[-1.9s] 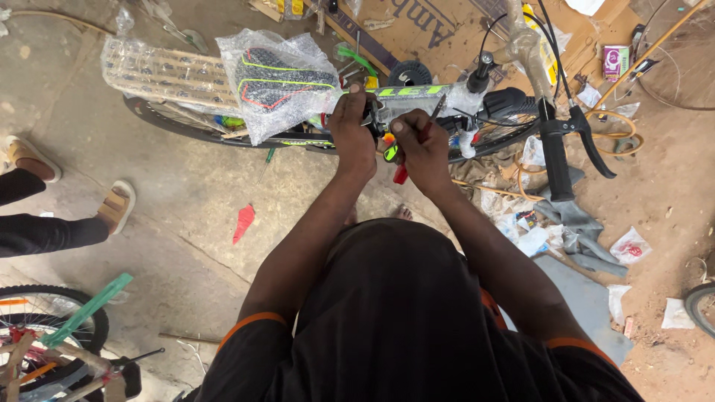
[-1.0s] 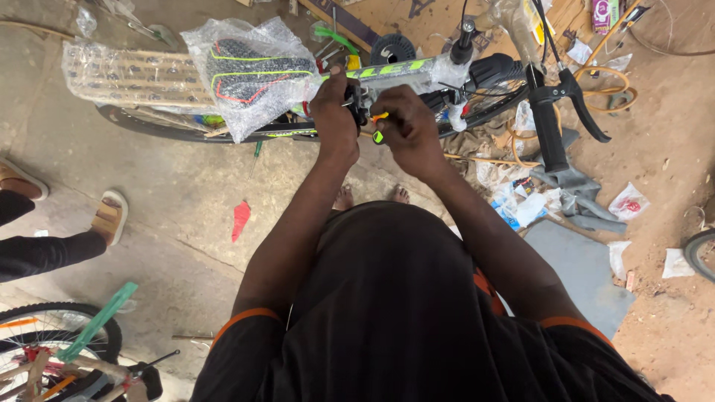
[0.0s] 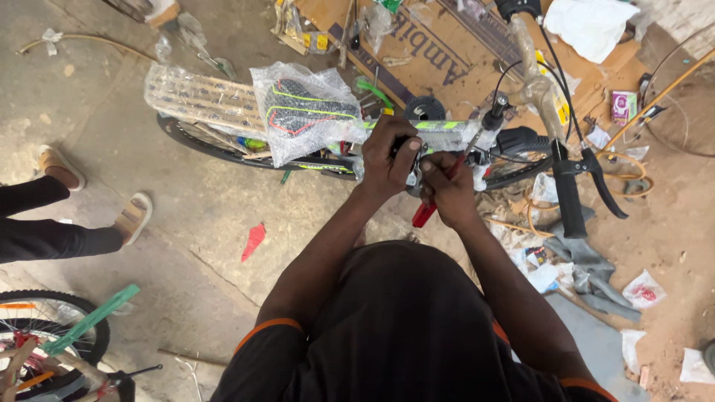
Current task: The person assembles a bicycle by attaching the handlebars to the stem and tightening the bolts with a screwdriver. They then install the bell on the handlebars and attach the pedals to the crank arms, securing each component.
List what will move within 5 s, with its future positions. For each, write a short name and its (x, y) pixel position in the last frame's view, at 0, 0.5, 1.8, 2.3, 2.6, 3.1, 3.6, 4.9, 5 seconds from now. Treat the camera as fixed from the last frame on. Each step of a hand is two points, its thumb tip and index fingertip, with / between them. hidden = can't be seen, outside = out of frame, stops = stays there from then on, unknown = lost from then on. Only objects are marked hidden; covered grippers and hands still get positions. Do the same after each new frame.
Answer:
red-handled screwdriver: (444, 184) hidden (483, 190) (509, 195) (513, 202) (518, 202) (562, 220) (613, 211) (612, 208)
black bicycle bell: (402, 148) (410, 160) (445, 134) (477, 147) (482, 142) (494, 140) (556, 152) (612, 163) (610, 162)
left hand: (417, 138)/(413, 131) (407, 123)/(415, 146) (438, 107)/(443, 132) (476, 121)/(479, 145) (483, 119)/(484, 143) (498, 114)/(498, 139) (566, 124)/(551, 147) (569, 159)/(562, 150) (566, 157)/(550, 149)
right hand: (425, 164)/(423, 169) (421, 186)/(423, 175) (459, 169)/(457, 169) (498, 172)/(499, 179) (493, 180)/(498, 174) (501, 177)/(505, 172) (565, 193)/(555, 195) (622, 179)/(615, 183) (617, 181)/(609, 185)

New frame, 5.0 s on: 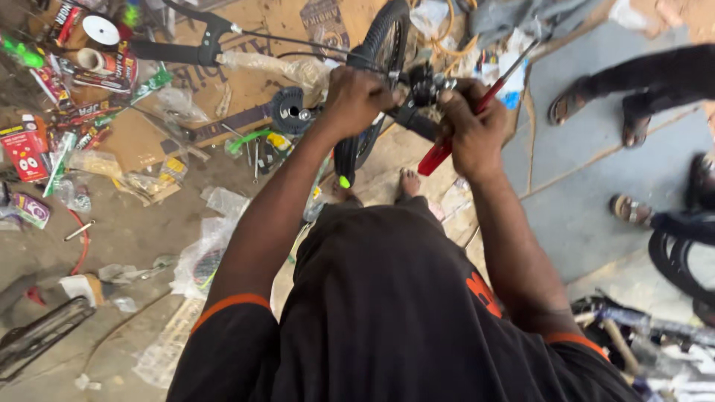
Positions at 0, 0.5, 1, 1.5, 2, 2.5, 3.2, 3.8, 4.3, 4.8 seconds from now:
red-handled screwdriver: (469, 116) (479, 118) (443, 121) (415, 124) (535, 134) (417, 159) (397, 154) (401, 142) (416, 136) (432, 150)
black bicycle bell: (422, 85) (439, 81) (391, 89) (360, 95) (363, 108) (368, 111) (370, 106) (386, 96) (389, 80) (381, 85)
left hand: (396, 92)/(380, 98) (345, 46)/(352, 57) (233, 63)/(230, 49) (349, 100)/(358, 66) (365, 127)/(362, 84) (378, 125)/(370, 88) (385, 121)/(372, 84) (404, 86)/(391, 74) (407, 66)/(393, 75) (390, 65)/(386, 83)
right hand: (446, 94)/(445, 100) (456, 90)/(454, 89) (412, 102)/(412, 95) (382, 123)/(384, 106) (507, 113)/(506, 106) (399, 123)/(394, 131) (390, 95)/(383, 103) (388, 87)/(379, 91) (394, 81)/(392, 86) (418, 122)/(418, 119)

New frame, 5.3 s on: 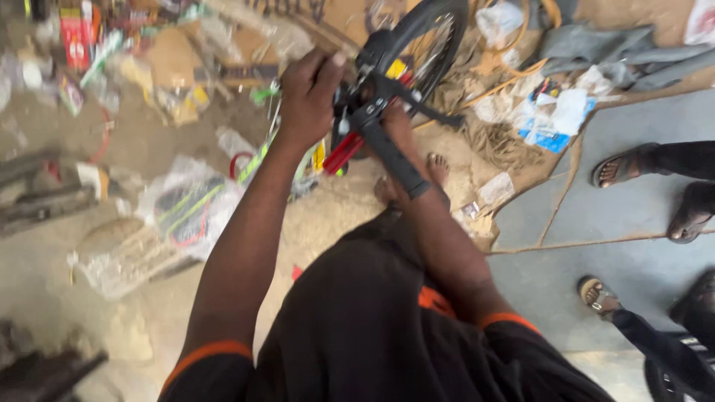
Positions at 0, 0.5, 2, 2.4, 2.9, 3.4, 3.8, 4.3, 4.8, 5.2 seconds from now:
red-handled screwdriver: (355, 141) (355, 142) (342, 144) (342, 149) (337, 147) stops
left hand: (339, 59)/(339, 75) (339, 61)/(342, 74) (345, 46)/(342, 64) (351, 63)/(349, 67) (350, 62)/(348, 69) (350, 62)/(348, 70) (347, 62)/(346, 67) (349, 62)/(347, 66) stops
right hand: (377, 95)/(367, 93) (370, 94)/(363, 78) (362, 95)/(356, 94) (358, 109)/(355, 101) (362, 92)/(351, 95) (361, 90)/(350, 84) (361, 87)/(342, 96) (362, 90)/(344, 97) (357, 95)/(346, 100) (355, 92)/(349, 95)

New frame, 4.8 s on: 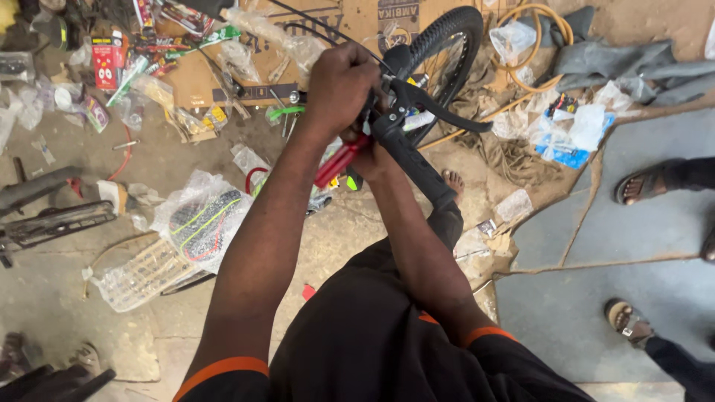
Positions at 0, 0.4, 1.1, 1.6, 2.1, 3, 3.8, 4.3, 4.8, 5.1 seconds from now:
red-handled screwdriver: (349, 152) (352, 154) (354, 156) (356, 160) (423, 220) (408, 145) (395, 136) (396, 141) (394, 137) (399, 135)
left hand: (373, 70)/(369, 74) (377, 67)/(371, 73) (377, 68)/(372, 71) (378, 67)/(372, 70) (344, 69)/(327, 44) (354, 96)/(347, 86) (373, 85)/(353, 88) stops
right hand: (378, 105)/(367, 110) (375, 102)/(369, 105) (375, 101)/(366, 110) (378, 99)/(368, 108) (417, 212)/(414, 218) (416, 163)/(414, 147) (411, 151)/(407, 141) (416, 150)/(406, 151) (405, 151)/(402, 142) (404, 151)/(406, 137)

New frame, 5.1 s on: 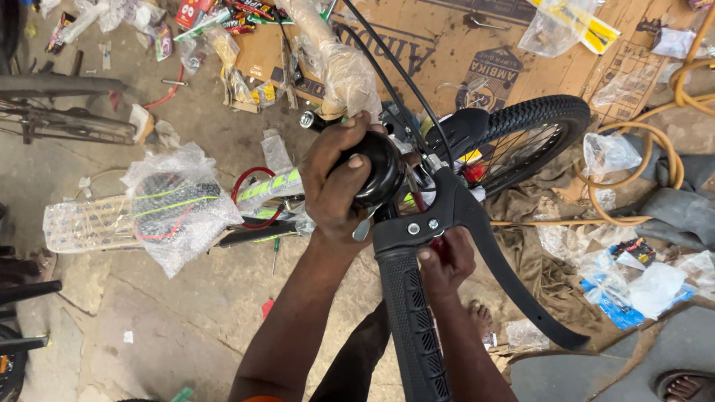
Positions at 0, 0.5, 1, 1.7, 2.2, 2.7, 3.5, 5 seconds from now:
right hand: (424, 246)/(435, 226) (422, 245)/(436, 224) (425, 239)/(433, 228) (438, 234)/(442, 221) (426, 242)/(439, 226) (425, 247)/(437, 228) (442, 256)/(435, 250) (444, 232)/(425, 222)

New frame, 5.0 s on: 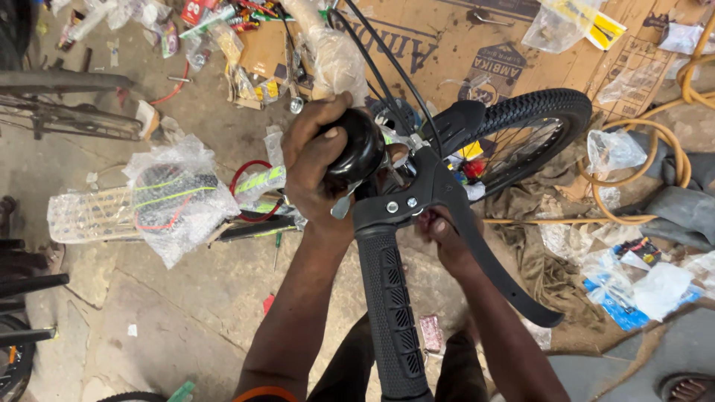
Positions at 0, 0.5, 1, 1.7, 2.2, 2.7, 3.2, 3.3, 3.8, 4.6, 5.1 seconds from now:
red-handled screwdriver: (414, 207) (422, 203) (414, 216) (415, 239) (415, 210) (413, 198) (411, 196) (413, 199) (419, 198) (428, 202) (426, 197)
black bicycle bell: (350, 146) (348, 149) (347, 150) (343, 151) (347, 150) (336, 170) (346, 151) (343, 152) (348, 152) (353, 151) (363, 145)
left hand: (404, 150)/(342, 137) (402, 153)/(343, 138) (400, 150)/(343, 140) (385, 168)/(388, 133) (374, 149)/(377, 138) (265, 222)/(372, 146) (255, 193)/(358, 127) (252, 193)/(356, 135) (259, 197)/(364, 137) (264, 189)/(368, 138) (278, 187)/(377, 137)
right hand: (436, 223)/(419, 214) (422, 228)/(433, 205) (451, 213)/(413, 232) (422, 266)/(415, 247) (406, 244)/(418, 216) (402, 243)/(429, 228) (398, 233)/(422, 213) (399, 235)/(423, 215) (399, 224)/(429, 217) (409, 227)/(431, 214) (413, 235)/(425, 203)

